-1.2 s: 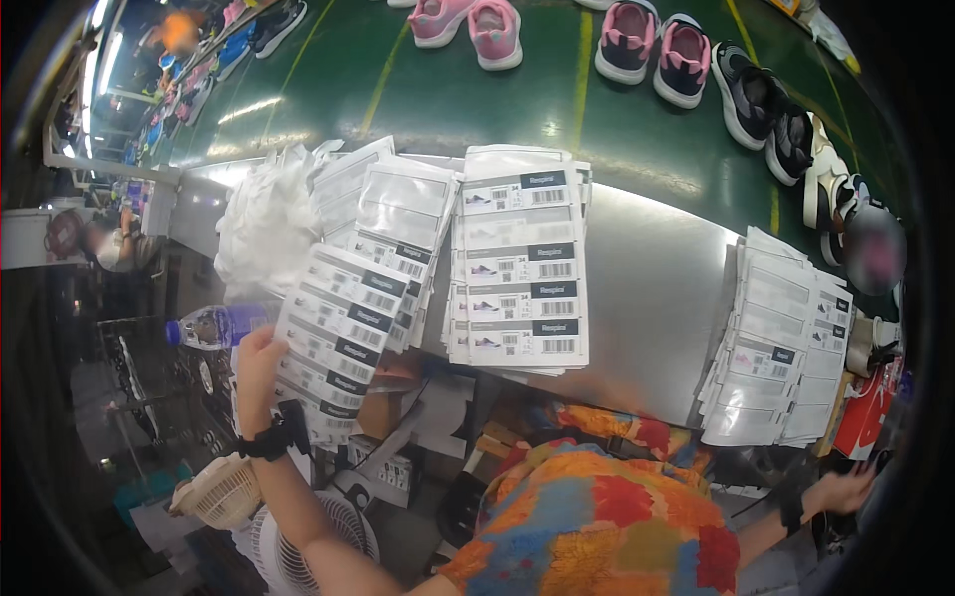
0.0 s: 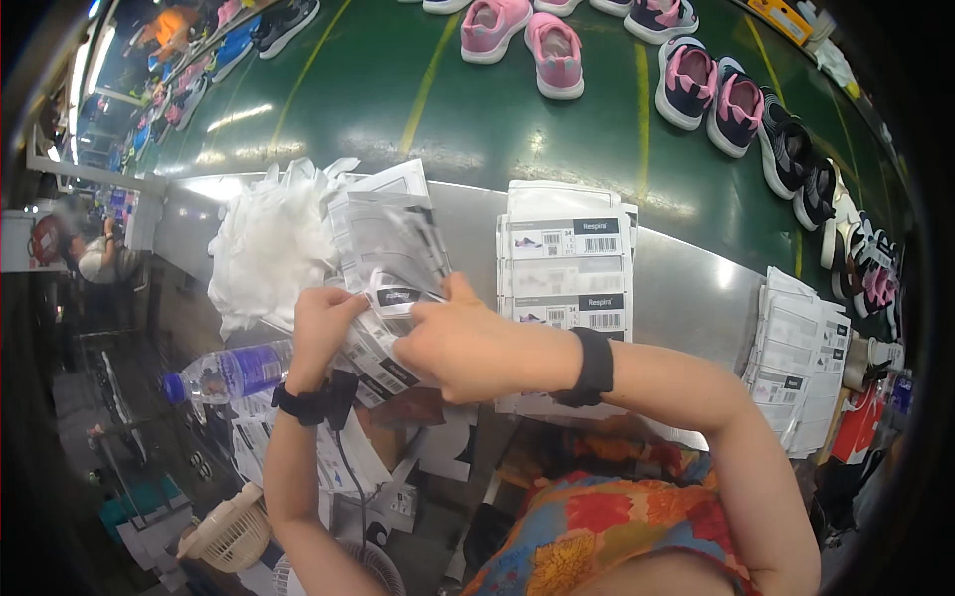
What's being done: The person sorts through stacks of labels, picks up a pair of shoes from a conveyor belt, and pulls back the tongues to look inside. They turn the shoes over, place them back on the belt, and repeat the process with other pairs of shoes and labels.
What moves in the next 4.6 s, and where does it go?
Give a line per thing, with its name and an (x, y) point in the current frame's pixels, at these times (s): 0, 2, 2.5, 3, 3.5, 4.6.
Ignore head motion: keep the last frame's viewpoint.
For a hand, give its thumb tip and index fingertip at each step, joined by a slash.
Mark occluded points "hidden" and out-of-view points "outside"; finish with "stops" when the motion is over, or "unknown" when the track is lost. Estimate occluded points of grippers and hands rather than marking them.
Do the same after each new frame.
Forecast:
full sheet of barcode labels: (385, 320) hidden hidden hidden hidden (416, 280)
pair of navy and pink sneakers: (709, 94) (851, 489) (866, 440) (866, 435) (879, 426) (879, 426)
black striped sneaker, left foot: (782, 145) (782, 145) (782, 145) (782, 145) (799, 160) (710, 328)
black striped sneaker, right foot: (815, 192) (815, 192) (815, 192) (815, 192) (826, 186) (739, 362)
navy and pink sneaker, left foot: hidden outside outside outside (678, 39) (629, 65)
navy and pink sneaker, right foot: hidden (715, 24) (715, 24) (697, 19) (696, 72) (681, 82)
left hand: (361, 300)/(358, 309) (361, 65)/(344, 63) (621, 65)/(628, 10) (642, 29)/(624, 1) (640, 114)/(627, 67) (730, 293)/(721, 271)

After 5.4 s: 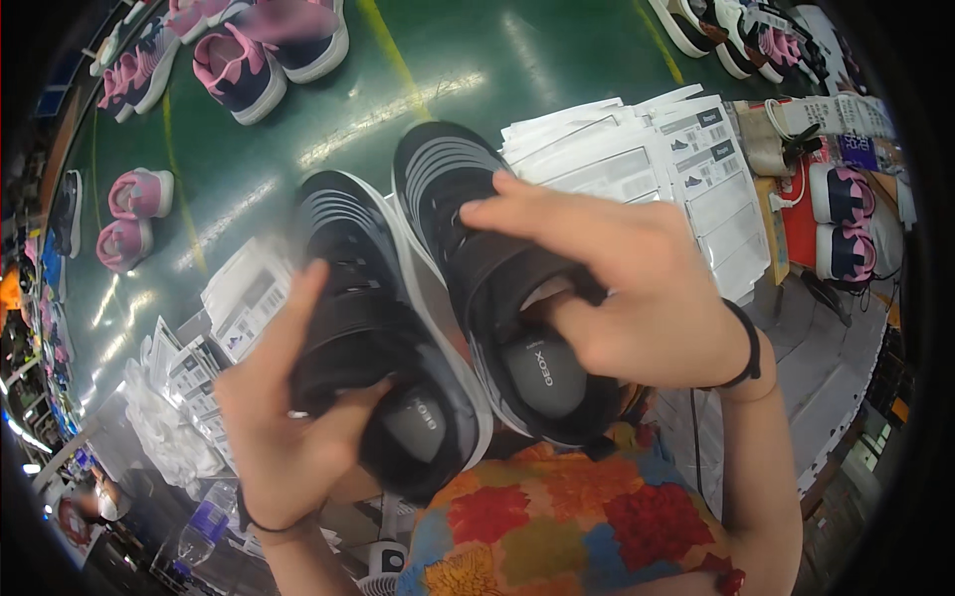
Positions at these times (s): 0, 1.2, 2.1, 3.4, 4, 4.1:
black striped sneaker, left foot: (380, 335) outside stops
black striped sneaker, right foot: (500, 283) (593, 9) stops
pair of small pink sneakers: (134, 218) (134, 218) (134, 218) (113, 252) (103, 318) (103, 318)
barcode label for black shoes: (695, 124) (695, 124) (856, 261) hidden (679, 7) (678, 9)
left hand: (349, 387)/(305, 275) (614, 131)/(640, 104) (740, 226)/(728, 173) (145, 277)/(125, 268) (170, 78)/(152, 77) (168, 84)/(152, 85)
right hand: (553, 284)/(483, 208) (678, 196)/(685, 183) (818, 277)/(833, 269) outside (669, 12)/(694, 6) (668, 18)/(701, 11)

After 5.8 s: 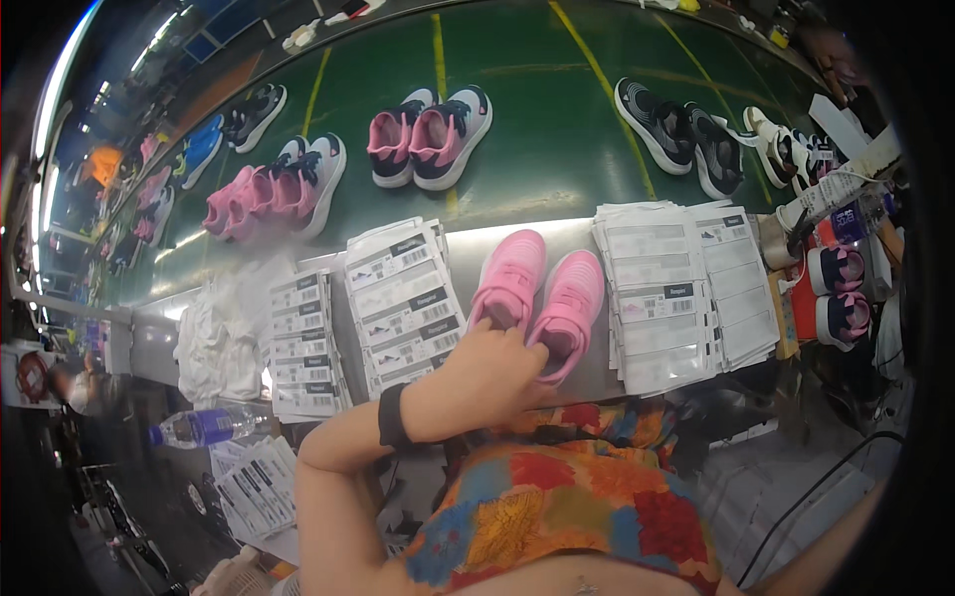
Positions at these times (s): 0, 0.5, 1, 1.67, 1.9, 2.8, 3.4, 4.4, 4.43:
pink sneaker, left foot: (507, 286) (508, 288) (507, 303) (528, 359) (524, 373) (524, 313) (467, 286) hidden hidden
pink sneaker, right foot: (567, 314) (577, 311) (562, 327) (581, 365) (586, 385) (577, 324) (578, 303) (667, 123) (667, 123)
left hand: (546, 393)/(527, 362) (544, 391)/(536, 357) (491, 328)/(478, 291) (529, 350)/(525, 331) (522, 318)/(520, 322) (507, 347)/(516, 283) (526, 314)/(527, 269) (361, 213)/(349, 175) (366, 208)/(354, 169)

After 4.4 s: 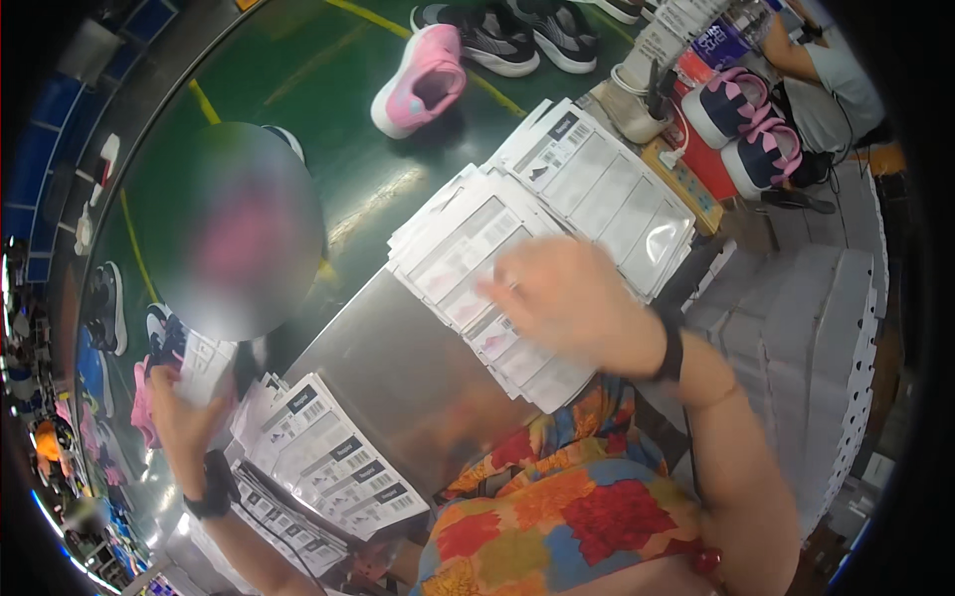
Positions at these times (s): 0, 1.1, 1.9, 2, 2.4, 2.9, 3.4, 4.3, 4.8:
pink sneaker, left foot: hidden (429, 132) (429, 132) (429, 132) (418, 152) (370, 100) (389, 107) stops
pink sneaker, right foot: (419, 80) (419, 80) (419, 80) (419, 80) (438, 69) (463, 69) (447, 51) stops
barcode label for pink shoes: (523, 316) hidden (430, 22) (432, 22) (439, 31) (480, 42) (452, 17) stops
empty label backing sheet: (504, 295) (504, 295) (504, 295) (504, 295) (504, 295) (504, 295) (504, 295) (521, 283) (586, 303)
left hand: (215, 394)/(179, 369) (443, 308)/(458, 275) (488, 307)/(476, 278) (477, 281)/(465, 250) (430, 174)/(400, 169) (427, 134)/(422, 131) (485, 335)/(476, 316) (409, 254)/(395, 256) (420, 386)/(516, 374)
right hand: (489, 286)/(516, 278) (545, 313)/(560, 288) (434, 19)/(456, 14) (434, 20)/(457, 12) (454, 47)/outside (500, 58)/(516, 14) (530, 368)/(538, 331) (599, 388)/(593, 362) (656, 357)/(640, 312)

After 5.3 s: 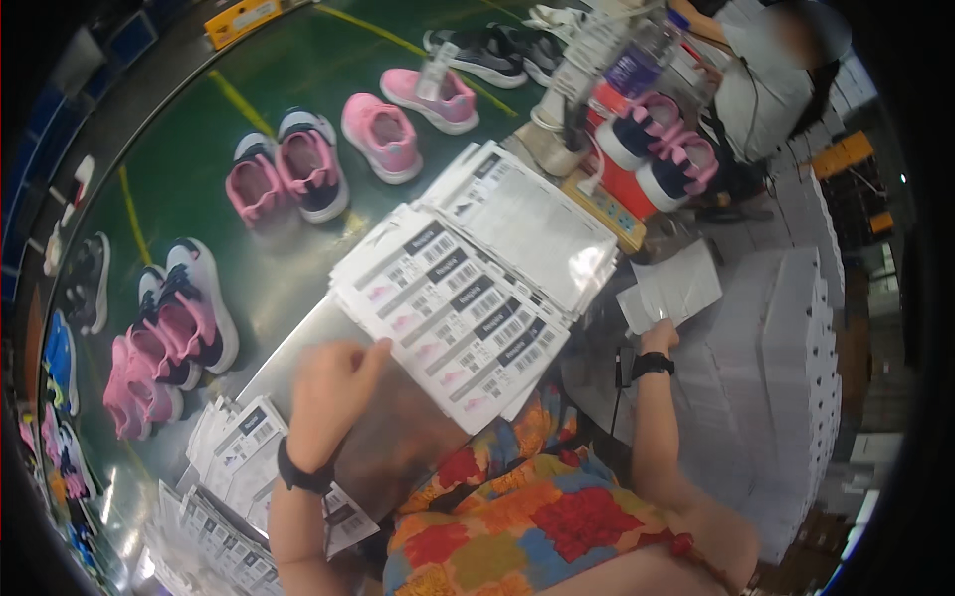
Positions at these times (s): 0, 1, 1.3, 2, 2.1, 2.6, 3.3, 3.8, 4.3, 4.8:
navy and pink sneaker, left foot: (258, 182) (253, 192) (267, 407) (245, 433) (242, 433) (277, 438) (233, 394) (247, 327) (264, 244) (264, 244)
navy and pink sneaker, right foot: (310, 165) (318, 181) (314, 353) (310, 397) (310, 398) (323, 397) (337, 325) (337, 239) (293, 163) (293, 163)
partly used sheet of barcode labels: (269, 469) (269, 469) (269, 469) (269, 469) (269, 469) (269, 469) (269, 469) (269, 469) (287, 498) (230, 449)
barcode label for navy shoes: (262, 429) (262, 429) (262, 429) (262, 429) (262, 429) (262, 429) hidden hidden (253, 453) (205, 443)
left hand: (373, 341)/(360, 341) (217, 423)/(185, 392) (310, 481)/(291, 454) (229, 398)/(226, 398) (222, 389)/(226, 395) (321, 480)/(294, 450) (211, 442)/(176, 414) (215, 340)/(217, 316) (248, 478)/(223, 480) (245, 505)/(221, 491)
right hand: (674, 301)/(669, 301) (260, 223)/(295, 195) (355, 486)/(325, 443) (259, 369)/(275, 366) (250, 363)/(271, 367) (368, 435)/(331, 416) (368, 326)/(335, 291) (327, 253)/(322, 239) (274, 413)/(265, 381) (224, 506)/(205, 473)

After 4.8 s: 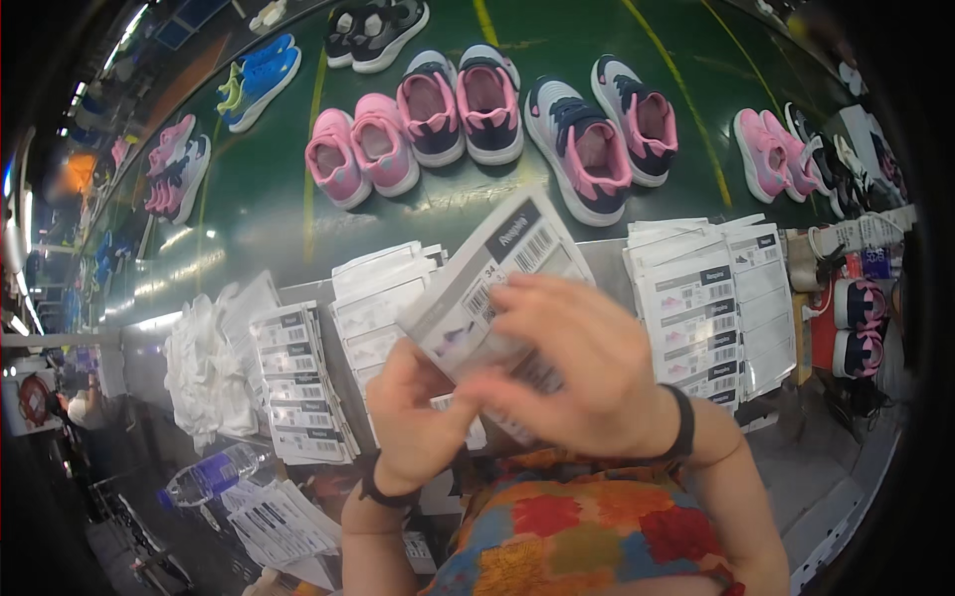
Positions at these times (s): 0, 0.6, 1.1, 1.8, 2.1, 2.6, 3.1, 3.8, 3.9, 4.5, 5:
pair of navy and pink sneakers: (461, 106) (461, 106) (461, 106) (461, 106) (461, 106) (461, 106) (461, 106) (482, 89) (482, 88) (526, 327) (530, 354)
pair of small black sneakers: (376, 34) (376, 34) (376, 34) (376, 34) (376, 34) (376, 34) (376, 34) (251, 190) (255, 193) (297, 190) (297, 190)
partly used sheet of barcode labels: (500, 298) (559, 319) (541, 348) (526, 360) (500, 399) (388, 373) stops
barcode label for navy shoes: (489, 276) (536, 284) (534, 310) (532, 324) (543, 335) (797, 125) (705, 110) stops
left hand: (488, 368)/(455, 333) (545, 391)/(542, 375) (558, 407)/(560, 391) (562, 412)/(554, 394) (503, 404)/(502, 388) (291, 261)/(282, 244) (373, 65)/(366, 29) (297, 236)/(275, 230) (302, 242)/(278, 227) (495, 405)/(456, 350) (495, 348)/(478, 320)
right hand: (490, 361)/(518, 315) (552, 396)/(574, 358) (567, 398)/(581, 361) (569, 397)/(583, 372) (568, 348)/(575, 344) (784, 118)/(777, 119) (644, 201)/(660, 152) (527, 163)/(518, 121) (528, 159)/(525, 118) (533, 444)/(533, 411) (564, 325)/(563, 308)

